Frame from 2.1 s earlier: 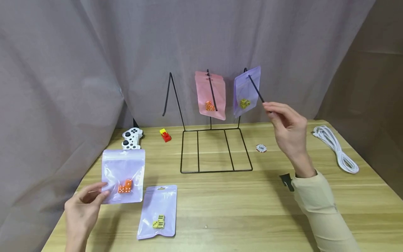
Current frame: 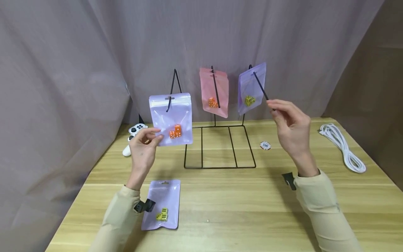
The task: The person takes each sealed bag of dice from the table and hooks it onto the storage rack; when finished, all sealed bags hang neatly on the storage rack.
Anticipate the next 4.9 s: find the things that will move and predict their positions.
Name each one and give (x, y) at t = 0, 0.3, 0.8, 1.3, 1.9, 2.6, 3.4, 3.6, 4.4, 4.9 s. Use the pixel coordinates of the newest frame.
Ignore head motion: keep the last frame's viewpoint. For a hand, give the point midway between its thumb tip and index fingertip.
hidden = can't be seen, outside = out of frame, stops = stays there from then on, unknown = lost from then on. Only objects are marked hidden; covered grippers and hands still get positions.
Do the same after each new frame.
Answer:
purple sealed bag with orange dice: (172, 120) (173, 116) (175, 109) (175, 104) (176, 98) (178, 95) (176, 91) stops
left hand: (168, 132) (169, 128) (172, 121) (172, 115) (174, 110) (176, 106) (166, 141) (168, 159) (157, 193) (161, 200)

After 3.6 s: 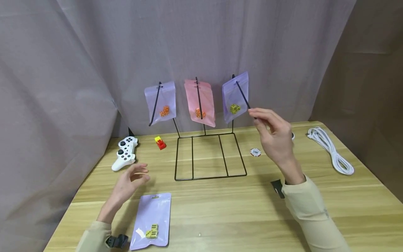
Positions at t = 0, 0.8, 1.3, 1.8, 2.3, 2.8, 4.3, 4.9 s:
purple sealed bag with yellow dice: (152, 220) (152, 220) (151, 220) (154, 218) (155, 212) (157, 200) (155, 175) (157, 145)
left hand: (156, 170) (146, 206) (150, 213) (151, 210) (151, 205) (154, 198) (149, 178) (151, 150)

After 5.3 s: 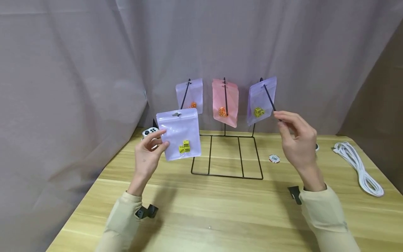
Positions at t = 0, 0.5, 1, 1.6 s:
purple sealed bag with yellow dice: (180, 134) (184, 128) (185, 120) (189, 110)
left hand: (174, 137) (179, 130) (181, 121) (185, 112)

